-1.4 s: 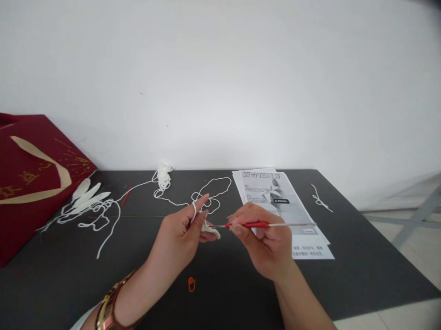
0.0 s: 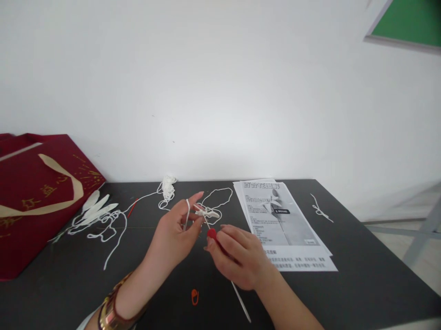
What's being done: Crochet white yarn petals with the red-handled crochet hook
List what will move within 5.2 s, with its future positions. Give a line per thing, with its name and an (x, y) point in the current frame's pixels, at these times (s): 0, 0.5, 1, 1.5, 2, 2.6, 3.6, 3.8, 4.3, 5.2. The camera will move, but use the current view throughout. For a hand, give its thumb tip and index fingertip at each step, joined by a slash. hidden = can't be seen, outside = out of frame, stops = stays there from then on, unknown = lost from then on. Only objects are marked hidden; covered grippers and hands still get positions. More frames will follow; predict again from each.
red-handled crochet hook: (222, 258) (232, 246) (229, 246) (236, 237) (227, 250) (246, 244) (238, 216) (237, 216) (236, 216) (232, 237)
white crocheted petal with trailing yarn: (205, 213) (214, 211) (212, 208) (210, 206) (207, 213) (215, 211) (215, 212) (218, 213) (216, 213) (214, 218)
left hand: (207, 216)/(204, 193) (206, 214)/(194, 188) (206, 211)/(198, 187) (204, 212)/(192, 184) (204, 214)/(194, 188) (209, 217)/(197, 188) (210, 224)/(209, 193) (210, 227)/(214, 197) (211, 219)/(198, 191) (207, 222)/(209, 197)
right hand: (212, 247)/(208, 247) (221, 242)/(214, 237) (223, 242)/(210, 237) (224, 232)/(217, 226) (217, 246)/(209, 240) (232, 239)/(225, 234) (237, 208)/(234, 218) (235, 208)/(234, 218) (236, 210)/(233, 216) (225, 238)/(217, 232)

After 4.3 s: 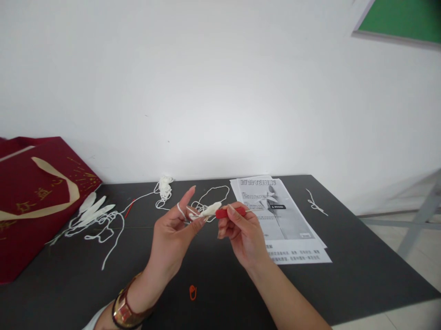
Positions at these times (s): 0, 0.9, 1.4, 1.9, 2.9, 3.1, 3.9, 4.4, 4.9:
red-handled crochet hook: (230, 212) (225, 232) (236, 223) (243, 224) stops
white crocheted petal with trailing yarn: (211, 210) (208, 214) (205, 218) (203, 236) stops
left hand: (205, 215)/(193, 188) (201, 219)/(203, 194) (199, 222)/(198, 194) (193, 239)/(202, 211) (200, 239)/(203, 211) (200, 238)/(204, 211) (198, 240)/(203, 212) stops
right hand: (229, 205)/(227, 212) (218, 233)/(210, 227) (231, 222)/(227, 219) (237, 225)/(235, 223) (242, 219)/(239, 220) stops

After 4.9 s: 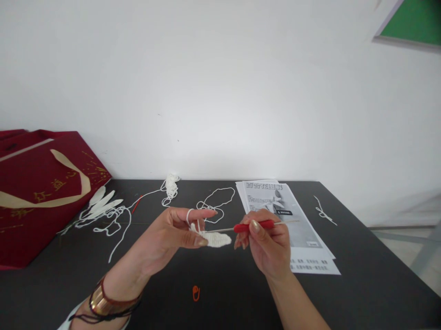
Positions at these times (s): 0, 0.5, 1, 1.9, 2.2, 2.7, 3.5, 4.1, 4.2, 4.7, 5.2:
red-handled crochet hook: (254, 226) (253, 226) (238, 220) (235, 217) (240, 228) (237, 230) (244, 220) (260, 234) (260, 238) (230, 266) (240, 251)
white crocheted petal with trailing yarn: (214, 239) (215, 240) (213, 232) (215, 228) (213, 224) (209, 228) (213, 251) (213, 249) (212, 248) (209, 224) (211, 218)
left hand: (207, 243)/(213, 214) (207, 243)/(214, 214) (208, 233)/(211, 196) (213, 230)/(198, 183) (214, 221)/(190, 181) (210, 232)/(206, 193) (215, 252)/(214, 202) (215, 250)/(207, 201) (215, 247)/(205, 199) (212, 223)/(191, 188) (208, 219)/(187, 183)
right hand: (251, 222)/(248, 224) (251, 222)/(247, 222) (237, 215)/(231, 218) (234, 212)/(229, 216) (233, 225)/(227, 221) (230, 231)/(226, 226) (245, 214)/(242, 223) (253, 233)/(246, 236) (250, 237)/(243, 239) (223, 264)/(215, 258) (236, 247)/(223, 240)

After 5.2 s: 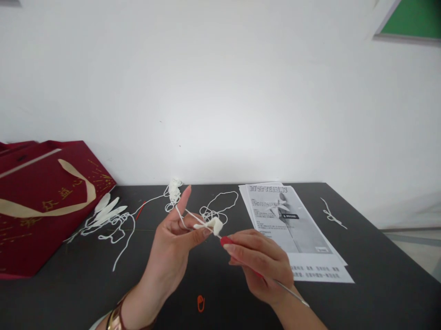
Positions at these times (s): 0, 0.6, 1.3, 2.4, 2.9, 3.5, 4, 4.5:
red-handled crochet hook: (245, 260) (238, 268) (256, 266) (249, 222) (263, 233) (235, 275) (238, 267) (242, 257)
white crocheted petal with trailing yarn: (214, 225) (213, 220) (217, 230) (223, 234) (221, 232) (216, 226) (211, 222) (210, 224)
left hand: (211, 226)/(189, 189) (211, 221)/(182, 184) (217, 228)/(212, 214) (223, 233)/(213, 205) (219, 231)/(210, 209) (214, 225)/(186, 189) (206, 223)/(173, 182) (207, 225)/(173, 180)
right hand: (240, 256)/(226, 250) (236, 264)/(221, 253) (245, 261)/(234, 255) (249, 214)/(243, 221) (260, 230)/(253, 232) (230, 273)/(222, 264) (239, 270)/(221, 260) (235, 257)/(223, 254)

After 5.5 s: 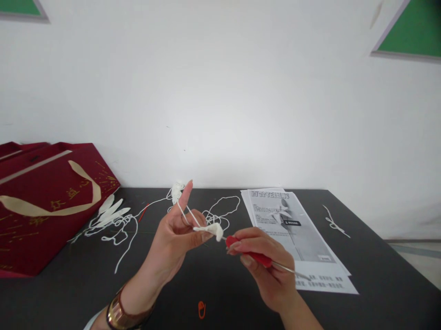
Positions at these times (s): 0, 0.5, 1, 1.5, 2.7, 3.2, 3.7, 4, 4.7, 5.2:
red-handled crochet hook: (249, 252) (266, 248) (251, 226) (249, 233) (261, 250) (257, 235) (247, 230) (245, 248) (256, 242) (262, 245)
white crocheted petal with trailing yarn: (214, 230) (218, 237) (222, 232) (220, 228) (214, 247) (219, 253) (220, 234) (219, 230) (214, 241) (210, 256)
left hand: (212, 229)/(191, 184) (217, 239)/(205, 192) (220, 235)/(210, 197) (219, 230)/(203, 196) (202, 252)/(217, 208) (213, 254)/(218, 215) (222, 236)/(217, 205) (222, 233)/(213, 201) (211, 249)/(219, 212) (202, 263)/(220, 227)
right hand: (243, 256)/(234, 251) (256, 252)/(249, 247) (251, 218)/(244, 223) (243, 231)/(236, 228) (252, 250)/(244, 247) (257, 229)/(250, 232) (246, 225)/(238, 225) (236, 250)/(228, 236) (252, 242)/(246, 238) (259, 246)/(252, 244)

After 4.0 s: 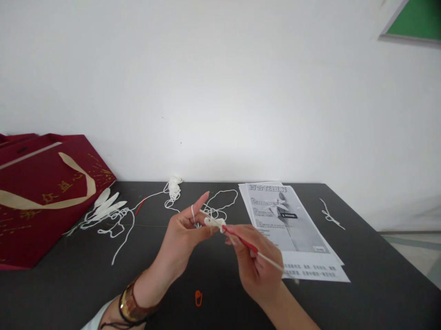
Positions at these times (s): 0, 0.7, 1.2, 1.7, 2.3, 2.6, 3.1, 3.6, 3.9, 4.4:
red-handled crochet hook: (241, 240) (253, 234) (259, 236) (260, 243) (261, 241) (261, 243) (244, 219) stops
white crocheted petal with trailing yarn: (216, 223) (211, 233) (206, 248) (205, 260) (202, 268) (200, 274) (215, 237) (217, 229) stops
left hand: (219, 225)/(210, 194) (207, 241)/(216, 204) (197, 255)/(217, 219) (194, 264)/(217, 227) (195, 273)/(218, 235) (191, 279)/(215, 243) (217, 241)/(220, 210) (221, 235)/(223, 205) (217, 229)/(222, 210) (218, 224)/(217, 198)
right hand: (232, 241)/(224, 228) (249, 234)/(243, 230) (256, 238)/(249, 236) (257, 246)/(249, 243) (259, 245)/(251, 243) (260, 248)/(252, 245) (242, 214)/(236, 217) (238, 215)/(231, 217) (240, 214)/(232, 217) (240, 214)/(234, 215)

